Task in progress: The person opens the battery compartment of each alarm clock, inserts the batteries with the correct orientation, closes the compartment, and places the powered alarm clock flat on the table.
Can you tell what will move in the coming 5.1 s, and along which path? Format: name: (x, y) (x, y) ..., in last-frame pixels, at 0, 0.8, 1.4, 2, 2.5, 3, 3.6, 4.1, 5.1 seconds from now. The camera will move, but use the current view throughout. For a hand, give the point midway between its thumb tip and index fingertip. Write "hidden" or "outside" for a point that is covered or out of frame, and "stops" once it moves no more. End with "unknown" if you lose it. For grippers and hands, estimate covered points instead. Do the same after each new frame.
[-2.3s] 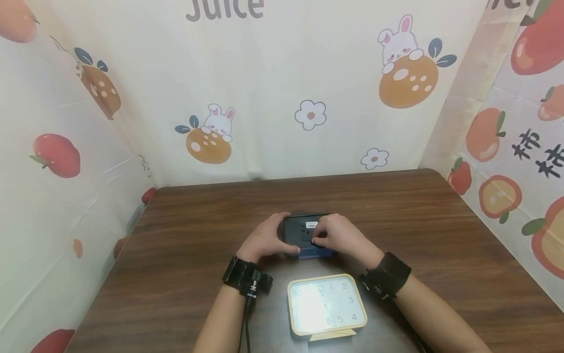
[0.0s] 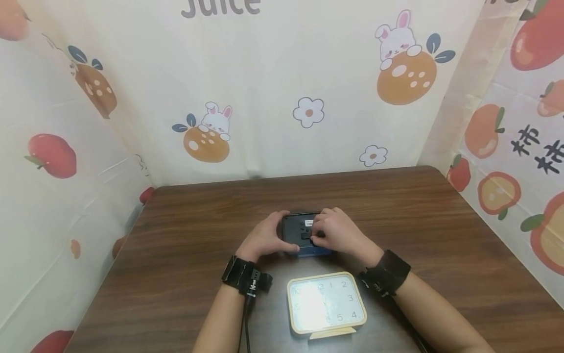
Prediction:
blue alarm clock: (309, 234) (309, 234) (309, 234) (310, 234) (309, 234) (310, 234) (311, 233) (313, 232) (317, 221)
right hand: (315, 240) (314, 239) (313, 238) (313, 224) (315, 224) (314, 224) (328, 229) (331, 229) (331, 212)

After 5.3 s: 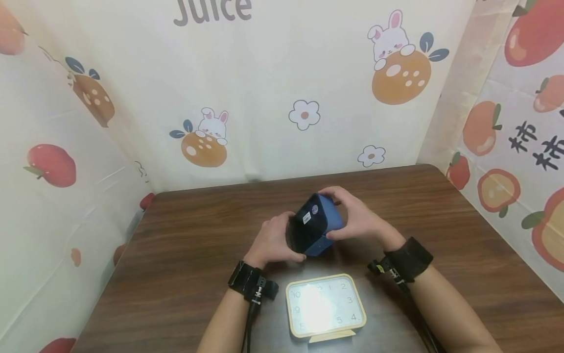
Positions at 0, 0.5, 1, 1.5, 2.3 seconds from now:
left hand: (302, 236) (303, 239) (302, 237) (300, 223) (298, 220)
right hand: (323, 215) (315, 214) (316, 221) (314, 233) (317, 231)

